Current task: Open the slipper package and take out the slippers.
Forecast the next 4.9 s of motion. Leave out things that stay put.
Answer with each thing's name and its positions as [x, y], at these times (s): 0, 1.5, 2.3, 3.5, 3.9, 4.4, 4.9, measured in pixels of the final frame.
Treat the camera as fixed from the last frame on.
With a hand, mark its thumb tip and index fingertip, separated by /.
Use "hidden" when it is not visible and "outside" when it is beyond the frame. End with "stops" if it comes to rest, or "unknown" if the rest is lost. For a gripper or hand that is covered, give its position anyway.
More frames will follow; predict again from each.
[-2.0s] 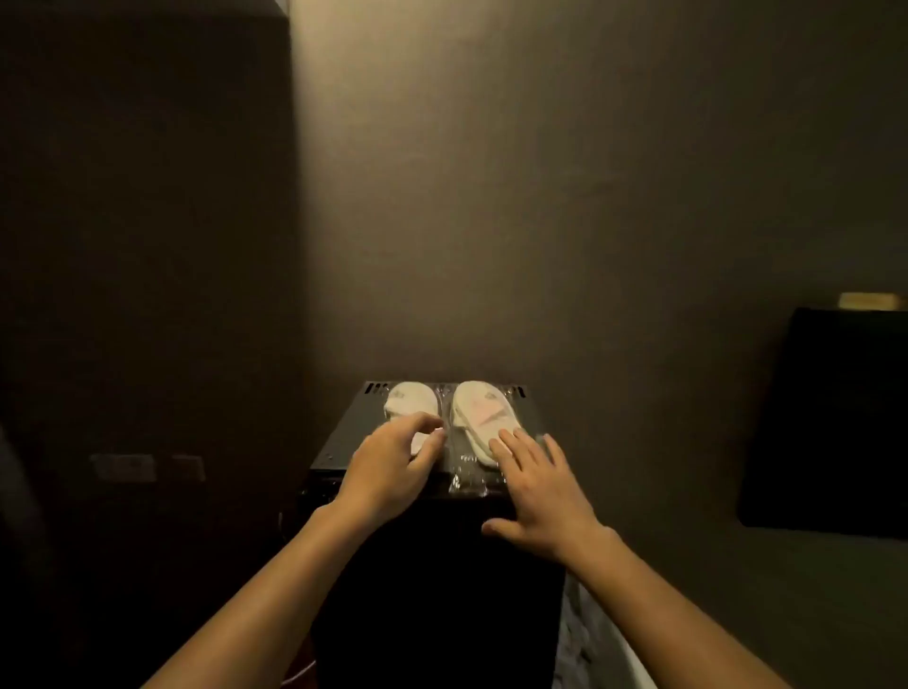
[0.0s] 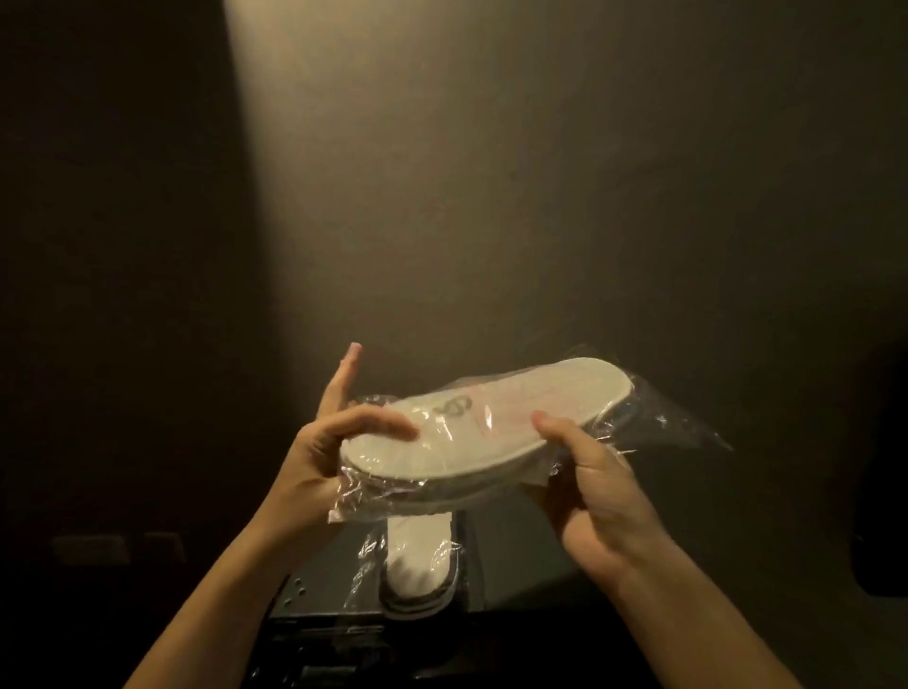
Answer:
white slippers with dark trim: [420, 551] [420, 551] [420, 551] [409, 512] [440, 429] [445, 418] [493, 403]
all-white slippers: [487, 423] [517, 397] [526, 473] [529, 538] stops
clear plastic slipper bag: [414, 565] [414, 565] [414, 565] [401, 533] [433, 433] [440, 425] [491, 412]
clear plastic slipper bag: [511, 430] [563, 390] [534, 463] [530, 543] stops
left hand: [422, 486]/[421, 418] [412, 432]/[417, 420] [515, 531]/[452, 467] [412, 509]/[399, 510] [427, 449]/[429, 414] [443, 447]/[434, 407] [483, 458]/[454, 375]
right hand: [532, 423]/[521, 402] [533, 405]/[520, 403] [537, 424]/[531, 442] [424, 526]/[447, 506] [470, 413]/[474, 401] [483, 400]/[510, 376] [502, 399]/[503, 404]

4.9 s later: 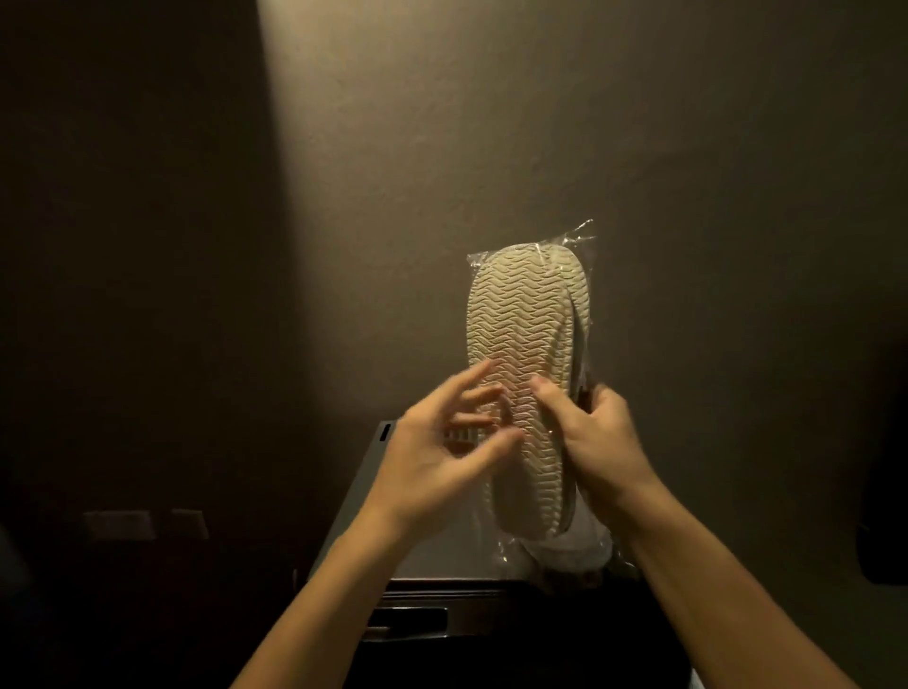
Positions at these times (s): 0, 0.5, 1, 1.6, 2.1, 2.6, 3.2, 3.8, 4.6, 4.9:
white slippers with dark trim: [528, 381] [496, 437] [500, 387] [553, 347] [446, 393] [445, 409] [458, 389] [424, 413] [479, 409] [478, 423]
clear plastic slipper bag: [531, 386] [500, 445] [505, 384] [564, 337] [444, 388] [437, 403] [453, 378] [422, 407] [446, 401] [442, 412]
left hand: [518, 432]/[490, 355] [484, 409]/[481, 431] [478, 434]/[479, 408] [482, 434]/[468, 364] [470, 411]/[453, 405] [432, 428]/[452, 407] [450, 404]/[459, 400] [409, 419]/[418, 409] [399, 418]/[434, 399] [450, 423]/[468, 416]
right hand: [533, 379]/[532, 385] [521, 390]/[499, 419] [529, 441]/[526, 400] [552, 413]/[545, 387] [515, 434]/[516, 422] [530, 455]/[496, 461] [552, 411]/[570, 377] [582, 417]/[571, 414] [585, 410]/[573, 415] [581, 423]/[569, 427]

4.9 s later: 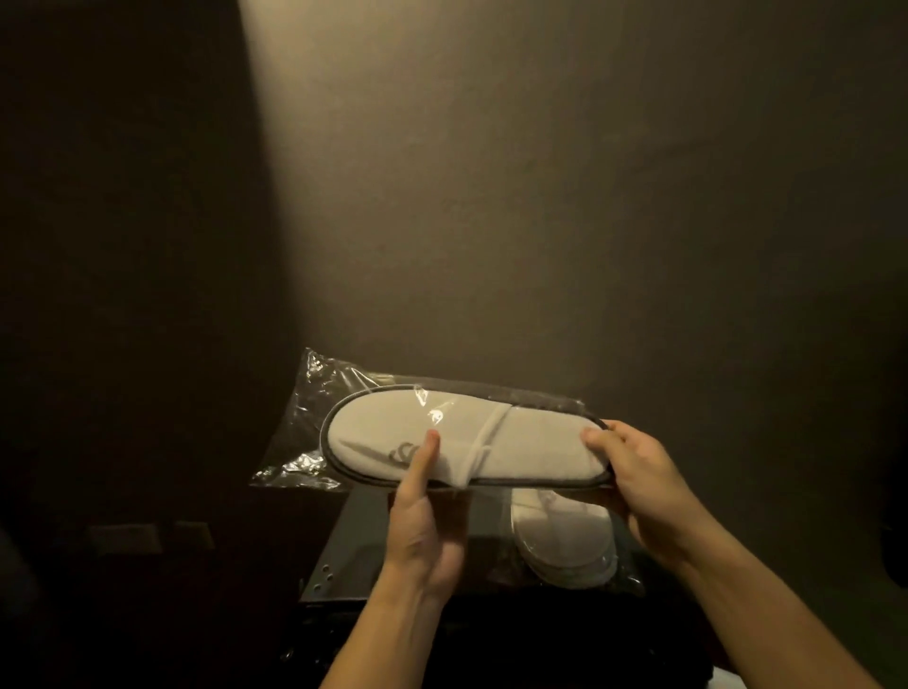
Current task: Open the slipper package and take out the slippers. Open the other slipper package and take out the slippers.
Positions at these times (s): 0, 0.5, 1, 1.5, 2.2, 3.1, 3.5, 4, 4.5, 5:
white slippers with dark trim: [465, 439] [519, 429] [603, 393] [442, 432] [438, 530] [457, 540] stops
all-white slippers: [563, 528] [563, 528] [563, 528] [563, 528] [563, 528] [550, 511] [521, 466] [568, 445] [634, 401] [591, 399]
clear plastic slipper bag: [423, 430] [380, 412] [294, 435] [384, 467] [386, 529] [396, 492] stops
clear plastic slipper bag: [566, 533] [566, 533] [566, 533] [566, 533] [566, 533] [550, 505] [514, 441] [573, 417] [658, 380] [594, 393]
left hand: [441, 437]/[460, 429] [386, 415]/[429, 406] [361, 441]/[342, 420] [403, 434]/[441, 430] [416, 493]/[403, 514] [444, 450]/[422, 424] [526, 448]/[503, 430] [560, 470]/[542, 420] [546, 427]/[509, 369] [589, 536]/[524, 450]
right hand: [581, 432]/[569, 437] [618, 422]/[606, 424] [707, 408]/[703, 412] [536, 456]/[526, 454] [578, 497]/[592, 496] [543, 536]/[589, 511] [562, 539]/[580, 464] [568, 465]/[589, 400] [613, 425]/[608, 413] [572, 401]/[536, 419]

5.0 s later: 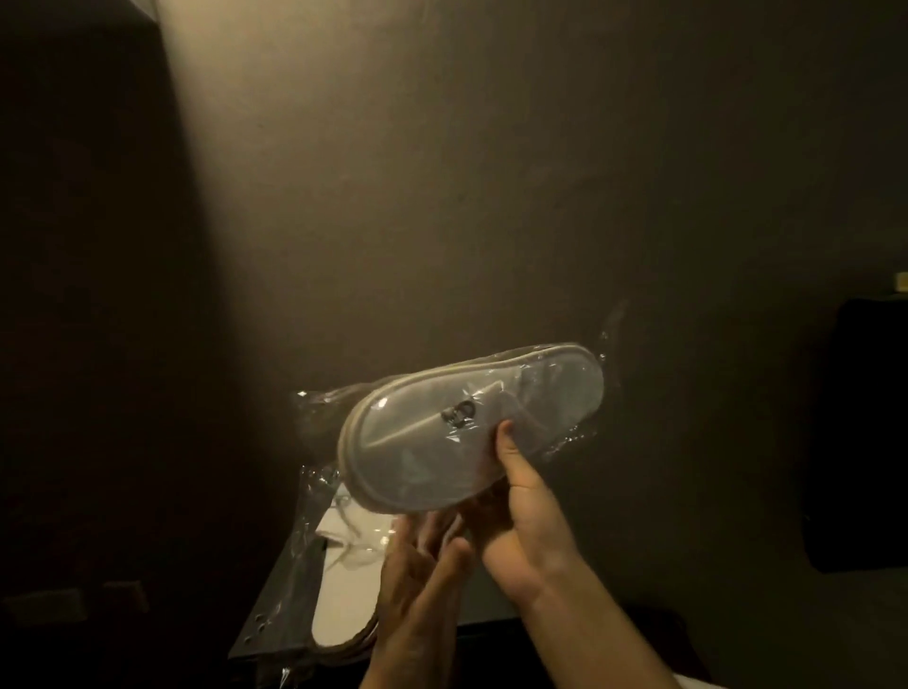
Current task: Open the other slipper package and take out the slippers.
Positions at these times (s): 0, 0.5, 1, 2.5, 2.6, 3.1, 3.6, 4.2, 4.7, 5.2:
white slippers with dark trim: [352, 565] [352, 565] [352, 565] [352, 565] [352, 565] [352, 565] [352, 565] [346, 557] [369, 542] [363, 495]
all-white slippers: [471, 426] [354, 430] [400, 434] [442, 378] [429, 390] [448, 437] [493, 495] [485, 511] [483, 511] [483, 475]
clear plastic slipper bag: [465, 422] [368, 432] [385, 435] [371, 415] [370, 430] [433, 500] [487, 565] [541, 558] stops
left hand: [493, 555]/[448, 475] [334, 460]/[337, 427] [381, 459]/[386, 433] [427, 457]/[416, 418] [448, 477]/[440, 420] [457, 481]/[461, 465] [414, 454]/[399, 460] [364, 574]/[326, 614] [402, 570]/[370, 590] [377, 521]/[354, 498]
right hand: [485, 424]/[464, 442] [560, 438]/[551, 426] [512, 439]/[508, 434] [519, 419]/[514, 423] [501, 433]/[497, 437] [529, 456]/[559, 427] [497, 518]/[504, 534] [480, 526]/[528, 525] [476, 530]/[519, 519] [488, 502]/[514, 476]

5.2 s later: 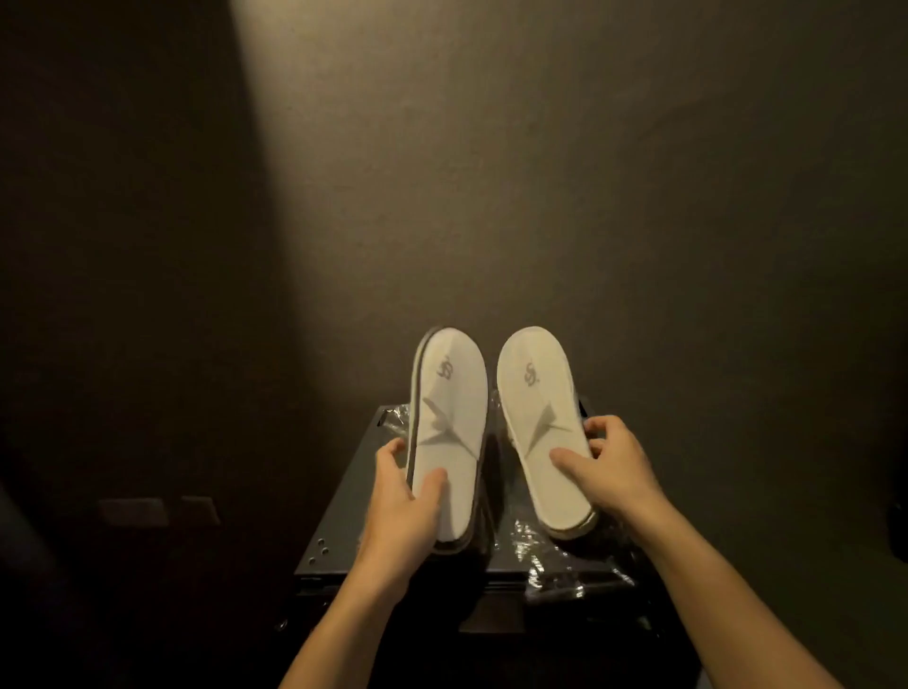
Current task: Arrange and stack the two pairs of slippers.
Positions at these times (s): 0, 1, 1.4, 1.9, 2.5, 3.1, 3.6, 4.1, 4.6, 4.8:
all-white slippers: [546, 429] [476, 387] [497, 370] [478, 430] [491, 432] [438, 408] [488, 394] [573, 351] [569, 376] [573, 372]
left hand: [438, 465]/[415, 441] [456, 429]/[477, 429] [524, 455]/[502, 425] [474, 376]/[447, 357] [487, 389]/[455, 347] [398, 378]/[427, 366] [555, 409]/[525, 393] [637, 442]/[552, 397] [634, 459]/[606, 428] [603, 448]/[577, 437]
right hand: [550, 456]/[580, 432] [508, 444]/[528, 407] [518, 448]/[538, 400] [500, 498]/[551, 400] [486, 431]/[544, 338] [515, 530]/[528, 446] [596, 518]/[663, 389] [627, 545]/[668, 391] [614, 553]/[609, 452] [636, 547]/[596, 458]

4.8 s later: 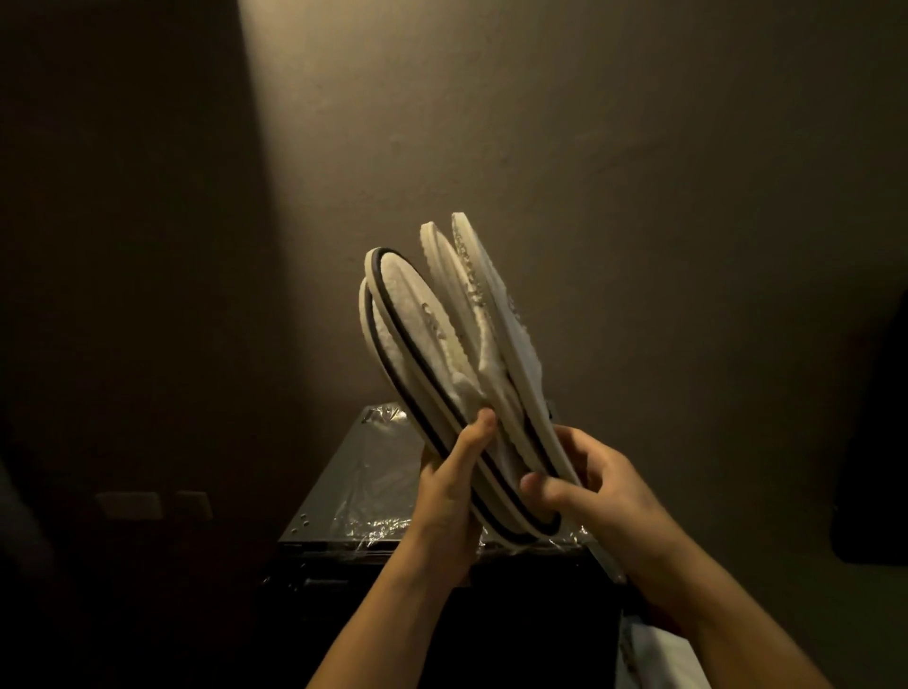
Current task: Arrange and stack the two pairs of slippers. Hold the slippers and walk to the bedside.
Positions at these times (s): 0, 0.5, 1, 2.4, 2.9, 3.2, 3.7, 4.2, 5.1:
white slippers with dark trim: [440, 391] [439, 397] [443, 396] [463, 488] [291, 671] outside outside hidden hidden
all-white slippers: [499, 362] [494, 371] [498, 376] [554, 514] outside outside hidden hidden hidden
left hand: [509, 415]/[509, 418] [500, 419]/[512, 425] [502, 417]/[521, 432] [561, 556]/[564, 512] outside outside unknown
right hand: [532, 491]/[522, 434] [520, 488]/[517, 439] [513, 487]/[516, 443] [593, 575]/[601, 556] outside outside unknown

